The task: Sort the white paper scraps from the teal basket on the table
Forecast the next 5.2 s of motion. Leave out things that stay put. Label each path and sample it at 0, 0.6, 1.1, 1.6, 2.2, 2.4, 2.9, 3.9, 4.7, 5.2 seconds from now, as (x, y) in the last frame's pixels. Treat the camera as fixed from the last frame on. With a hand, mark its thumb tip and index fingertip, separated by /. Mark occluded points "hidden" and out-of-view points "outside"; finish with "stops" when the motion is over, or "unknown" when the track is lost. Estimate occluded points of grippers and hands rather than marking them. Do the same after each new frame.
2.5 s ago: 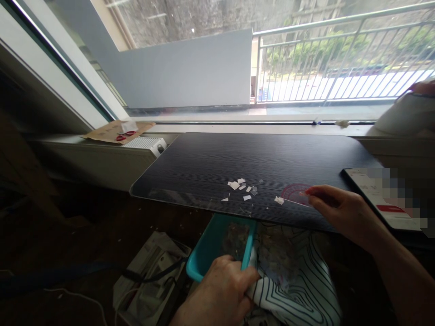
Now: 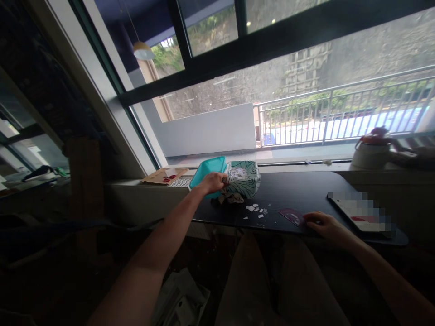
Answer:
teal plastic basket: (207, 173) (222, 174) (219, 181) stops
basket lined with patterned cloth: (241, 180) (252, 176) stops
small handful of white paper scraps: (266, 324) (266, 324) (266, 324) (266, 324) (266, 324) (266, 324) outside outside (275, 322) (259, 204)
left hand: (228, 184)/(225, 183) (239, 180)/(239, 177) (235, 177)/(233, 168) (212, 202)/(212, 198) (224, 226)/(226, 222) (253, 300)/(256, 303) outside (288, 325)/(287, 325) (289, 305)/(284, 323) (260, 197)/(263, 199)
right hand: (307, 223)/(303, 220) (307, 223)/(302, 221) (308, 223)/(304, 221) (327, 273)/(319, 269) outside outside outside outside outside (270, 199)/(274, 206)

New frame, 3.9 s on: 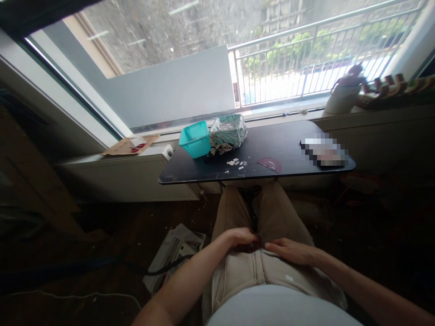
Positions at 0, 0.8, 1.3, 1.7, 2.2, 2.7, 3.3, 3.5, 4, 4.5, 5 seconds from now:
small handful of white paper scraps: (253, 244) (253, 240) (237, 156) hidden hidden hidden hidden hidden hidden hidden hidden
left hand: (263, 240)/(262, 240) (264, 227)/(260, 239) (237, 150)/(240, 152) (263, 243)/(270, 243) (246, 243)/(250, 241) (252, 248)/(256, 250) (236, 243)/(238, 246) (232, 253)/(237, 253) (221, 212)/(224, 213) (231, 144)/(233, 145) (221, 127)/(221, 125)
right hand: (267, 245)/(270, 259) (271, 249)/(274, 256) (247, 151)/(251, 157) (283, 217)/(277, 218) (301, 297)/(286, 293) (284, 234)/(280, 237) (286, 220)/(283, 222) stops

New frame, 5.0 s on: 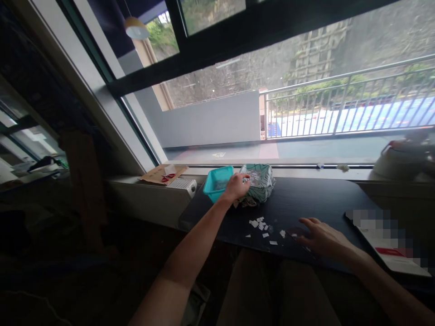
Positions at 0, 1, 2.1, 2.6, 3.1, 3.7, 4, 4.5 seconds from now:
teal plastic basket: (218, 183) (213, 173) (204, 311) (233, 305) (235, 298) (230, 289) stops
basket lined with patterned cloth: (258, 183) (245, 172) outside (299, 324) (296, 313) (292, 306) stops
pink transparent protractor: (300, 236) (303, 230) (306, 228) (306, 226) (310, 230) (286, 237) (287, 245) (290, 249)
left hand: (251, 182)/(250, 179) (237, 169)/(235, 168) (235, 318)/(246, 320) outside/(270, 314) outside outside outside outside
right hand: (298, 236)/(298, 220) (305, 233)/(312, 233) (301, 232)/(314, 230) (303, 233)/(312, 223) (310, 234)/(310, 224) (294, 241)/(292, 236) (293, 247)/(292, 244) (297, 251)/(295, 247)

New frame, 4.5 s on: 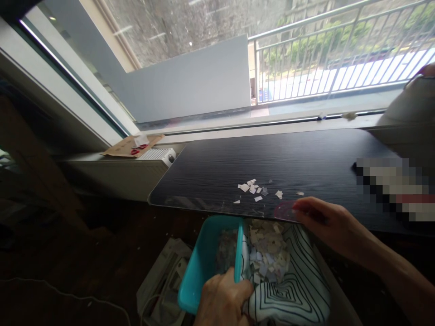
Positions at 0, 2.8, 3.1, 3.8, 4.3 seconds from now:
basket lined with patterned cloth: (284, 270) hidden hidden (286, 262) (285, 261)
pink transparent protractor: (287, 212) (300, 207) (290, 211) (251, 190) (245, 201)
right hand: (297, 213)/(294, 209) (309, 206)/(305, 204) (302, 211)/(299, 209) (257, 191)/(256, 190) (255, 199)/(255, 200)

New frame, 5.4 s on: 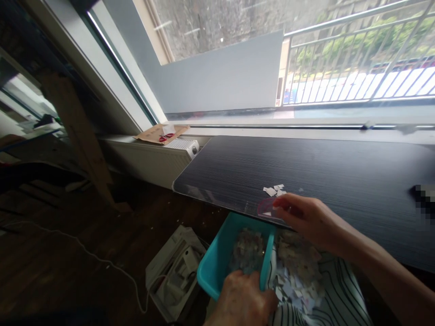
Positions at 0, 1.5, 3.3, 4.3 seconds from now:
basket lined with patterned cloth: (314, 279) (310, 281) hidden (321, 286)
pink transparent protractor: (269, 208) (285, 180) (277, 183) (270, 202)
pile of white paper scraps: (275, 190) (277, 191) (280, 193) (284, 187)
right hand: (283, 207)/(279, 206) (293, 182)/(291, 186) (282, 183)/(282, 188) (280, 201)/(279, 205)

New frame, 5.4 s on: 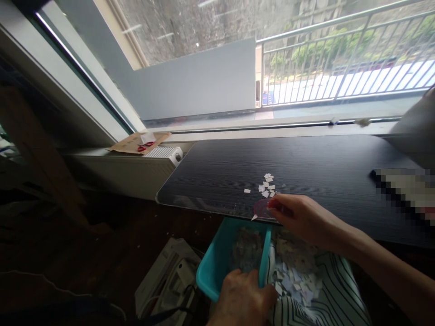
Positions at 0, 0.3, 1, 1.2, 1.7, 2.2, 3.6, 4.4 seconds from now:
pink transparent protractor: (265, 210) (291, 186) (282, 179) (276, 182) (289, 182) (286, 189) (273, 180) (291, 186)
left hand: outside/(264, 302) (273, 310)/(258, 302) (278, 319)/(260, 305) (277, 309)/(261, 304) (269, 305)/(261, 303) (278, 311)/(261, 303) (275, 305)/(259, 305) (276, 308)/(264, 304)
right hand: (277, 208)/(275, 212) (300, 188)/(298, 189) (287, 181)/(286, 184) (287, 182)/(285, 185) (296, 183)/(295, 185) (297, 189)/(298, 192) (280, 180)/(279, 184) (298, 187)/(297, 190)

